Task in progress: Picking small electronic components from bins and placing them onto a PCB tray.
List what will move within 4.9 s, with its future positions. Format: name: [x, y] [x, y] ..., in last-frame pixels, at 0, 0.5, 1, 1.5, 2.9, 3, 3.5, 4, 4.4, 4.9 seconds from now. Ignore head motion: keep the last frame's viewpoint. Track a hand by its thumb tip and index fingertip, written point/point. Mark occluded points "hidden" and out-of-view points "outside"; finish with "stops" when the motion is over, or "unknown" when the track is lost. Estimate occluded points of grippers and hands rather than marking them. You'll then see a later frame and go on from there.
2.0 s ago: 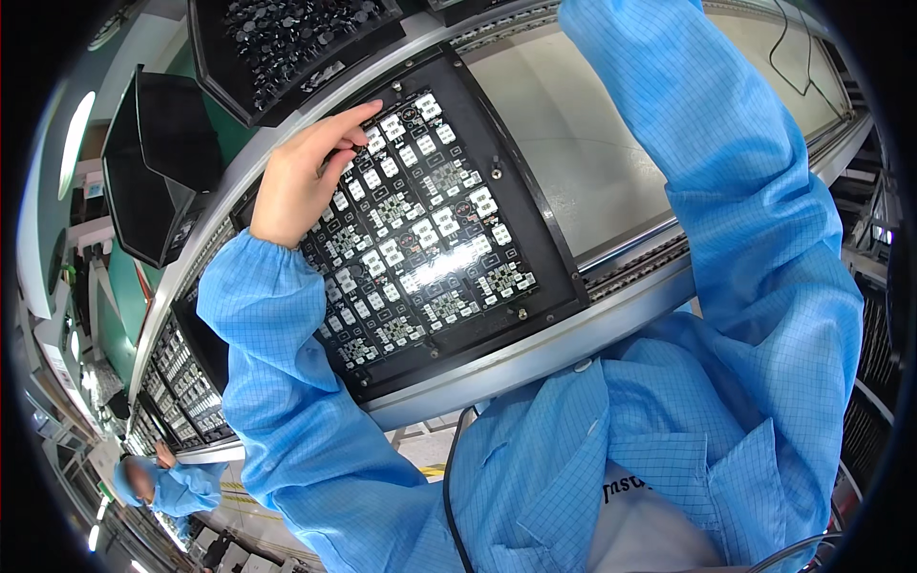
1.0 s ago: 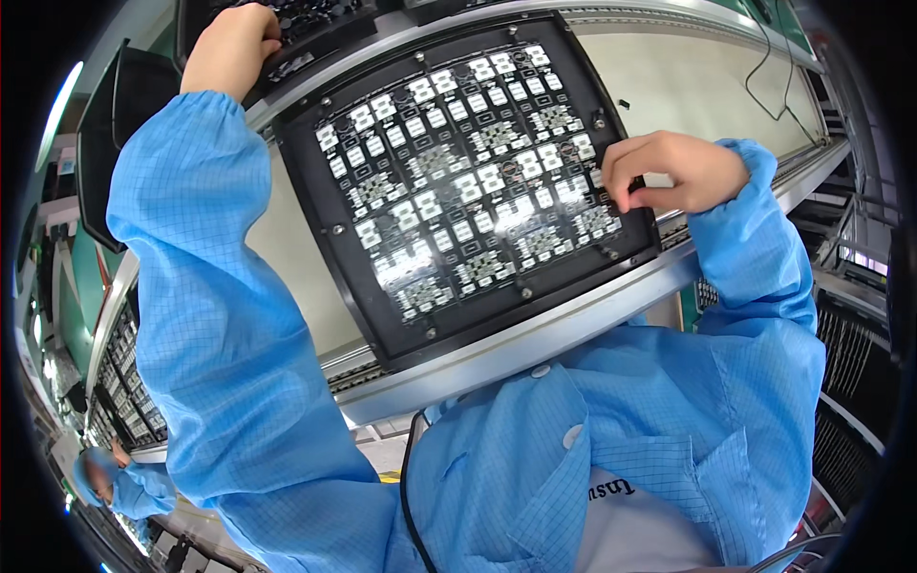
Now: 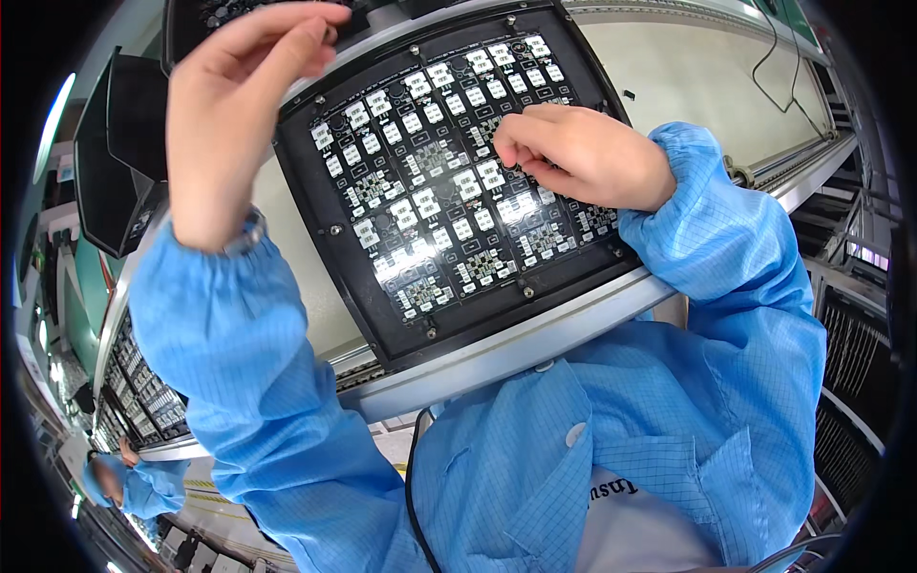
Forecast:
left hand: [305, 26]/[327, 17] [403, 115]/[406, 96] [424, 142]/[429, 111] [480, 169]/[497, 149] [469, 182]/[487, 165] [464, 155]/[476, 138] [338, 1]/outside outside [444, 27]/[447, 6] [473, 63]/[477, 46]
right hand: [530, 169]/[515, 158] [527, 169]/[511, 161] [523, 178]/[501, 164] outside outside outside [513, 49]/[506, 41] outside outside outside

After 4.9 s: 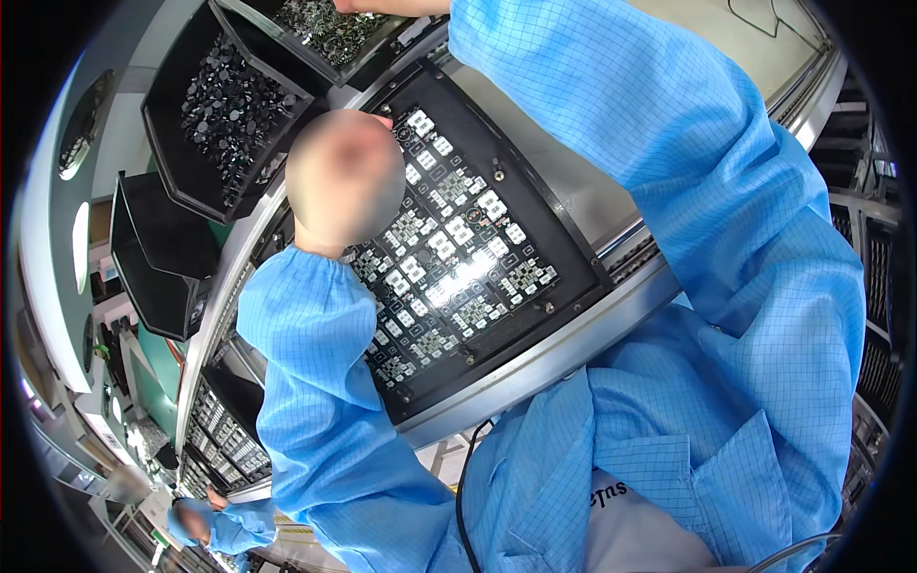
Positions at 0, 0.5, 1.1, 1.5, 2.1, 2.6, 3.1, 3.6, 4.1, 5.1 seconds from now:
left hand: [386, 150]/[385, 130] [385, 150]/[389, 133] [393, 141]/[396, 126] [389, 151]/[397, 139] [281, 90]/[286, 73] [278, 70]/[282, 56] [356, 182]/[369, 154] [432, 238]/[436, 215] [440, 239]/[427, 198] [165, 245]/[167, 227]
right hand: [361, 4]/[360, 5] [360, 5]/[362, 6] outside [387, 3]/[377, 1] [481, 202]/[474, 212] [495, 204]/[478, 205] [508, 154]/[494, 143] [510, 151]/[499, 141] [513, 162]/[501, 149] [569, 240]/[562, 227]

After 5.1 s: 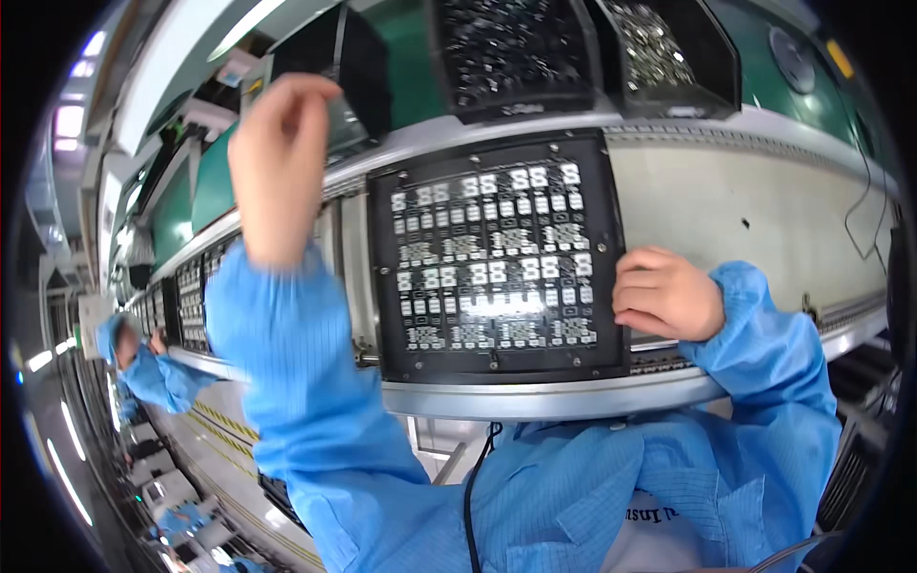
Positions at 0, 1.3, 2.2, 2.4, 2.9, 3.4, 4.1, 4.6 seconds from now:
black PCB tray: [496, 261] [561, 241] [561, 233] [561, 232] [550, 239] [559, 248] [453, 267] [453, 267]
bunch of square metal springs: hidden [303, 119] hidden hidden [260, 121] [237, 145] [389, 349] [358, 273]
left hand: [333, 111]/[343, 99] [309, 143]/[303, 100] [315, 110]/[316, 89] [313, 110]/[313, 97] [245, 126]/[249, 112] [225, 139]/[230, 130] [387, 297]/[415, 349] [348, 253]/[358, 247]
right hand: [623, 323]/[625, 311] [668, 254]/[674, 268] [668, 241]/[674, 257] [668, 244]/[676, 258] [655, 256]/[657, 262] [662, 255]/[663, 263] [400, 339]/[373, 304] [477, 257]/[467, 256]

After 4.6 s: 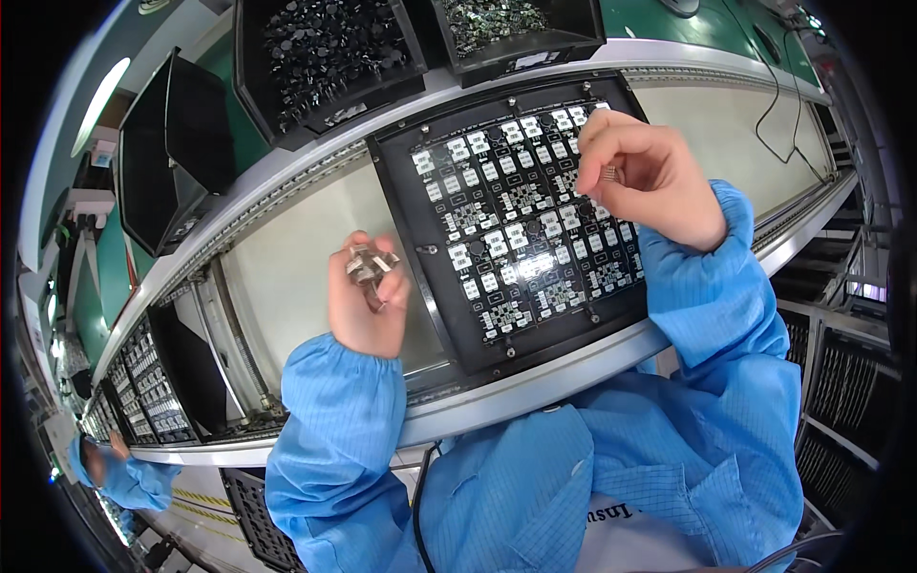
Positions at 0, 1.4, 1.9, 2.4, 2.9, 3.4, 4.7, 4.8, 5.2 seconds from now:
bunch of square metal springs: [370, 268] [450, 330] [448, 326] [435, 314] [433, 312] [458, 329] [423, 330] [399, 320] [377, 310]
square metal spring: [610, 173] [479, 142] [468, 147] [402, 166] stops
square metal spring: hidden hidden hidden hidden [463, 309] [504, 255] [473, 259] [479, 239] [462, 256]
left hand: [351, 244]/[363, 235] [444, 299]/[457, 297] [439, 296]/[457, 295] [419, 280]/[444, 276] [442, 295]/[447, 285] [464, 321]/[492, 282] [424, 316]/[453, 260] [391, 299]/[419, 253] [367, 291]/[387, 261]
right hand: [588, 194]/[585, 192] [504, 142]/[468, 120] [489, 153]/[454, 130] [484, 185]/[455, 161] [482, 320]/[468, 303] [505, 273]/[509, 240] [494, 265]/[447, 257] [498, 252]/[454, 242] [483, 267]/[436, 238]

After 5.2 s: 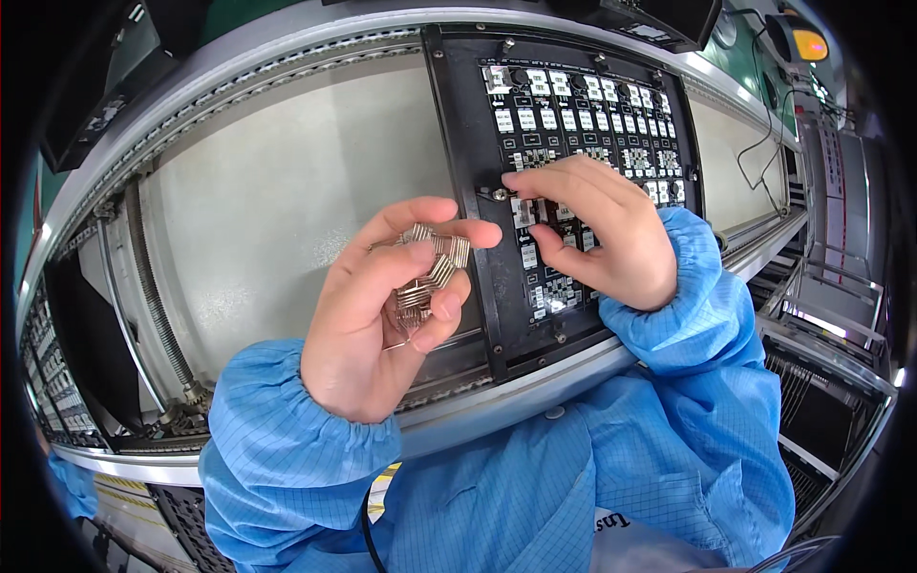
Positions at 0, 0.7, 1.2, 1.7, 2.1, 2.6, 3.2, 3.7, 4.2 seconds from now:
bunch of square metal springs: [428, 272] [421, 271] [420, 268] [419, 268] [440, 272] [439, 285] [423, 292] [450, 298] [446, 298]
square metal spring: [533, 211] [508, 217] [496, 216] [487, 212] [480, 214] [469, 217] [454, 223] stops
square metal spring: hidden hidden hidden hidden hidden [509, 253] [509, 265] [524, 283] [533, 267]
left hand: [419, 241]/[448, 199] [412, 241]/[441, 199] [410, 239]/[437, 196] [407, 242]/[438, 198] [428, 249]/[460, 205] [449, 257]/[479, 214] [492, 279]/[481, 267] [489, 287]/[493, 284] [494, 284]/[497, 277]
right hand: [548, 228]/[517, 182] [522, 231]/[493, 184] [512, 232]/[487, 184] [505, 233]/[488, 185] [511, 284]/[485, 230] [522, 265]/[500, 233] [518, 278]/[506, 250] [549, 301]/[546, 288] [553, 258]/[540, 245]

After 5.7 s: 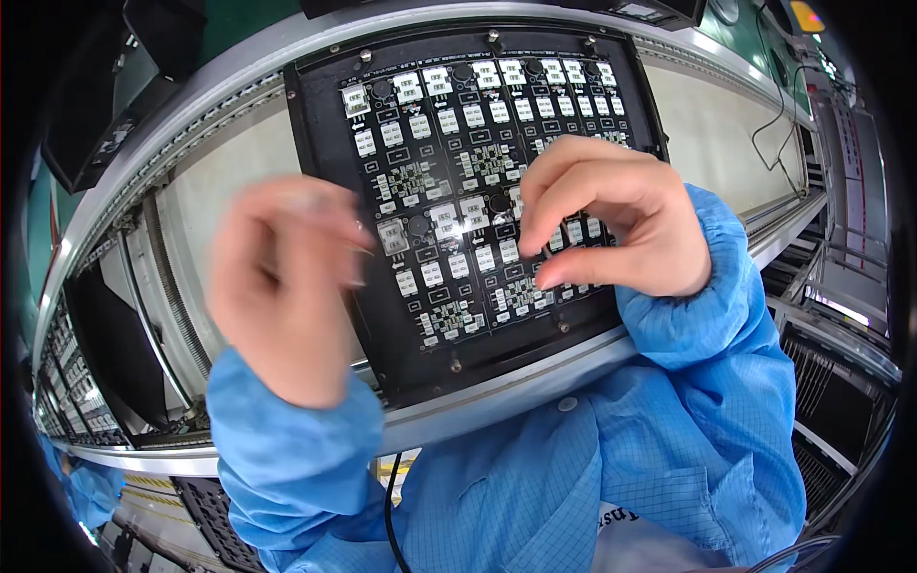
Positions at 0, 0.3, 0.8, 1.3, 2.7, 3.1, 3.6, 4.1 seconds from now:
bunch of square metal springs: [308, 236] [280, 231] [386, 246] [399, 251] [373, 272] [382, 280] [438, 313] [420, 303]
square metal spring: hidden [568, 186] [602, 147] [563, 71] [494, 80] stops
square metal spring: hidden [255, 194] [377, 194] [396, 203] [373, 220] [385, 224] [461, 209] [531, 199]
left hand: [326, 215]/[335, 209] [259, 187]/[277, 186] [375, 192]/[400, 197] [391, 201]/[415, 207] [366, 217]/[392, 221] [379, 221]/[411, 223] [446, 255]/[479, 242] [422, 237]/[464, 216]
right hand: [543, 301]/[540, 256] [596, 197]/[566, 173] [614, 152]/[593, 133] [568, 84]/[544, 59] [514, 84]/[480, 54] [514, 87]/[492, 56] [483, 291]/[438, 262] [554, 206]/[525, 185]

